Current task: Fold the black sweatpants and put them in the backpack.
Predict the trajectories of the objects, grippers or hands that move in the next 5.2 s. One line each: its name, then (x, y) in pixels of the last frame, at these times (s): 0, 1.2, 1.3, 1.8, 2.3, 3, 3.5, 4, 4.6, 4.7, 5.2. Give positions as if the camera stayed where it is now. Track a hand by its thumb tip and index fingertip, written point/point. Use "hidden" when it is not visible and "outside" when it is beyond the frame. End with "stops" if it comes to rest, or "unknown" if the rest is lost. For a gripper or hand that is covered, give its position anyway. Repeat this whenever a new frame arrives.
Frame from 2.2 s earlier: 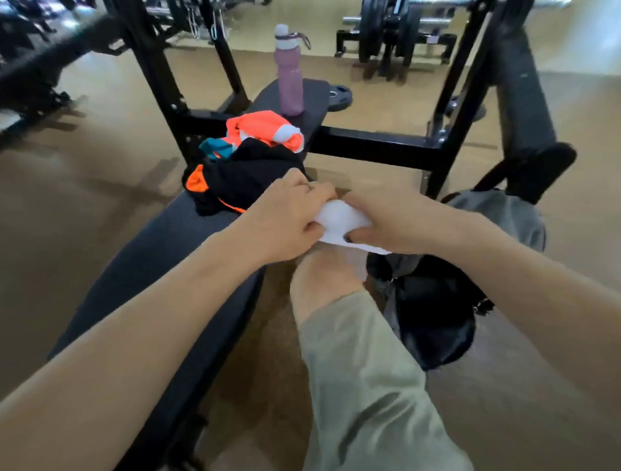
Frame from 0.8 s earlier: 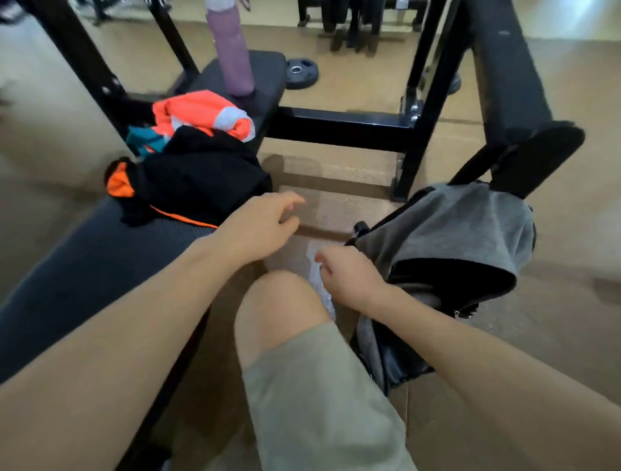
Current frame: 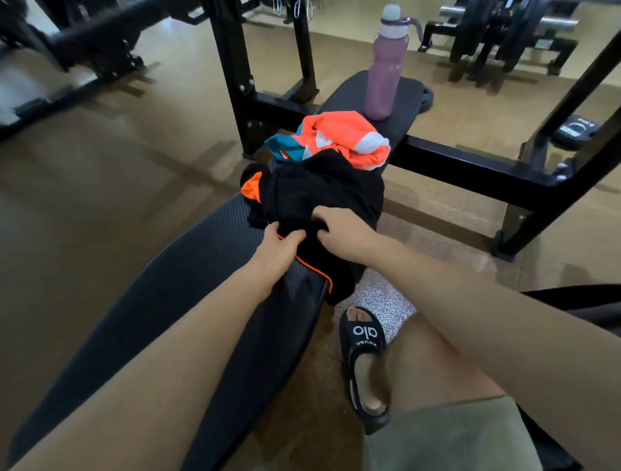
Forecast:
black garment with orange stripes: (315, 204) (223, 345) (222, 346) (192, 383) (200, 382) (197, 377) (181, 363) (160, 371) (174, 377) (156, 391) (142, 373)
left hand: (304, 229)/(284, 219) (187, 386)/(175, 338) (174, 380)/(169, 359) (138, 308)/(171, 312) (148, 320)/(162, 309) (132, 382)/(132, 349) outside outside outside outside outside
right hand: (323, 232)/(316, 226) (266, 279)/(279, 238) (263, 280)/(269, 240) (180, 387)/(151, 357) (212, 326)/(181, 275) (91, 343)/(104, 323) (130, 287)/(165, 295) outside outside/(48, 412) outside outside/(22, 381)

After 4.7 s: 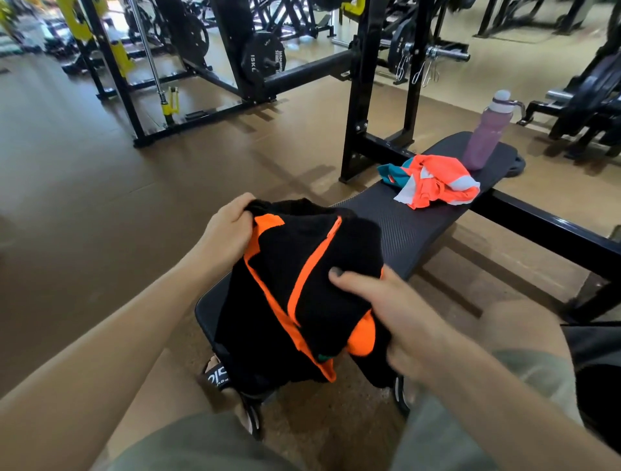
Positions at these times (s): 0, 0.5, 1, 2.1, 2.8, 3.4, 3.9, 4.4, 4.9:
black garment with orange stripes: (296, 291) (290, 273) (326, 271) (326, 260) (324, 266) (322, 266) (316, 276) (315, 274) (314, 288)
left hand: (245, 216)/(259, 219) (251, 126)/(257, 111) (322, 180)/(337, 165) (236, 259)/(239, 256) (265, 313)/(260, 310) (254, 306)/(258, 305) (266, 324)/(245, 296) (257, 326)/(270, 329) (279, 353)/(266, 335)
right hand: (329, 277)/(325, 257) (329, 243)/(326, 216) (395, 222)/(403, 214) (340, 315)/(326, 300) (298, 318)/(299, 301) (288, 298)/(285, 295) (294, 342)/(295, 311) (295, 329)/(315, 297) (317, 354)/(330, 340)

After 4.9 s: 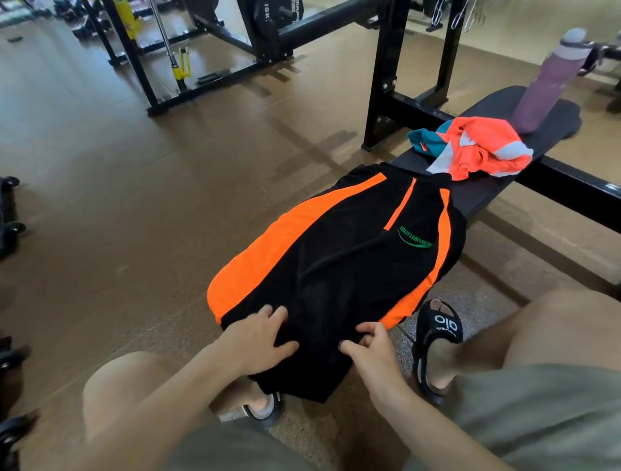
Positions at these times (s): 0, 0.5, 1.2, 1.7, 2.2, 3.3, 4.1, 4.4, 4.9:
black garment with orange stripes: (335, 272) (339, 273) (339, 276) (338, 282) (336, 277) (376, 242) (352, 250) (358, 253) (367, 259)
left hand: (298, 344)/(284, 323) (308, 335)/(290, 294) (245, 307)/(216, 329) (221, 326)/(225, 336) (300, 278)/(286, 254) (397, 184)/(393, 162) (433, 269)/(425, 231) (430, 292)/(433, 249) (503, 302)/(472, 272)
right hand: (339, 346)/(353, 330) (343, 351)/(345, 338) (319, 377)/(327, 339) (327, 378)/(338, 367) (410, 280)/(415, 272) (418, 208)/(432, 186) (443, 226)/(467, 223) (453, 234)/(454, 235) (478, 265)/(471, 262)

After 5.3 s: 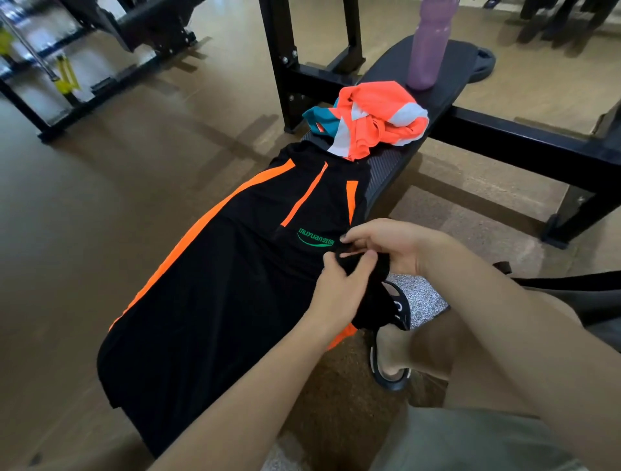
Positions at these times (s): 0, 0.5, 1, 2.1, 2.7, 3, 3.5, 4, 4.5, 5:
black garment with orange stripes: (257, 286) (255, 283) (260, 282) (273, 252) (268, 234) (267, 244) (263, 239) (265, 248) (267, 252) (254, 268)
left hand: (373, 249)/(354, 256) (298, 258)/(317, 248) (265, 227)/(265, 225) (269, 160)/(282, 147) (274, 155)/(269, 152) (238, 177)/(244, 178) (224, 212)/(227, 210) (224, 239)/(232, 218) (238, 249)/(222, 227) (225, 285)/(220, 256)
right hand: (342, 242)/(340, 254) (326, 228)/(324, 231) (330, 242)/(334, 215) (285, 188)/(283, 157) (283, 185)/(286, 159) (282, 186)/(285, 158) (286, 186)/(292, 161) (269, 189)/(257, 152) (278, 203)/(271, 199) (264, 231)/(258, 212)

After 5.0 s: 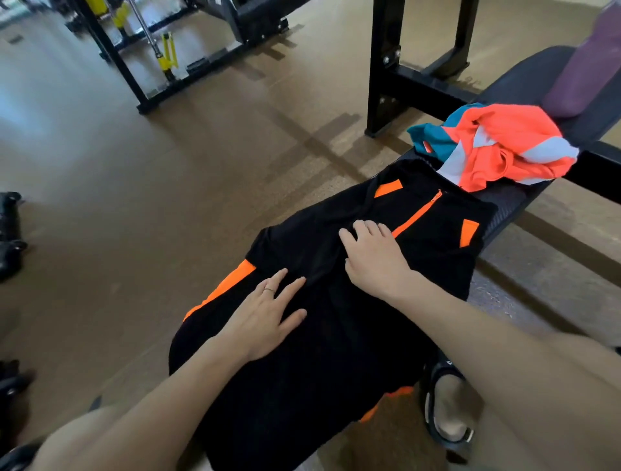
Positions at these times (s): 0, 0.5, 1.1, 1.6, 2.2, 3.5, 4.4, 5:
black garment with orange stripes: (335, 296) (324, 306) (306, 329) (294, 341) (303, 349) (323, 335) (386, 260) (391, 256)
left hand: (304, 309)/(301, 274) (186, 355)/(168, 367) (193, 386)/(210, 383) (131, 406)/(162, 399) (149, 366)/(171, 353) (147, 272)/(148, 265) (336, 140)/(342, 144) (399, 175)/(414, 164)
right hand: (352, 257)/(347, 234) outside/(219, 467) outside outside (183, 410)/(193, 414) (341, 426)/(328, 426) (492, 232)/(508, 239) (486, 230)/(501, 234)

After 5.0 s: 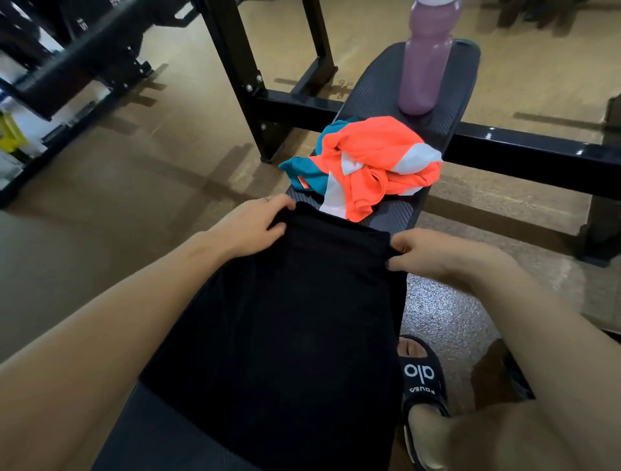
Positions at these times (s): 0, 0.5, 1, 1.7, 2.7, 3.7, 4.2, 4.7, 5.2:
black garment with orange stripes: (301, 325) (297, 328) (300, 333) (302, 332) (302, 321) (298, 332) (290, 339) (293, 346) (294, 353)
left hand: (282, 225)/(294, 208) (307, 230)/(311, 227) (298, 246)/(299, 240) (304, 245)/(305, 242) (294, 209)/(289, 209) (228, 325)/(179, 310) (204, 406)/(180, 396) (231, 418)/(213, 403) (210, 406)/(213, 396)
right hand: (386, 264)/(401, 265) (381, 264)/(398, 269) (389, 280)/(391, 272) (375, 255)/(389, 265) (393, 240)/(401, 243) (333, 235)/(341, 229) (330, 221)/(338, 225) (326, 236)/(339, 236) (321, 245)/(332, 246)

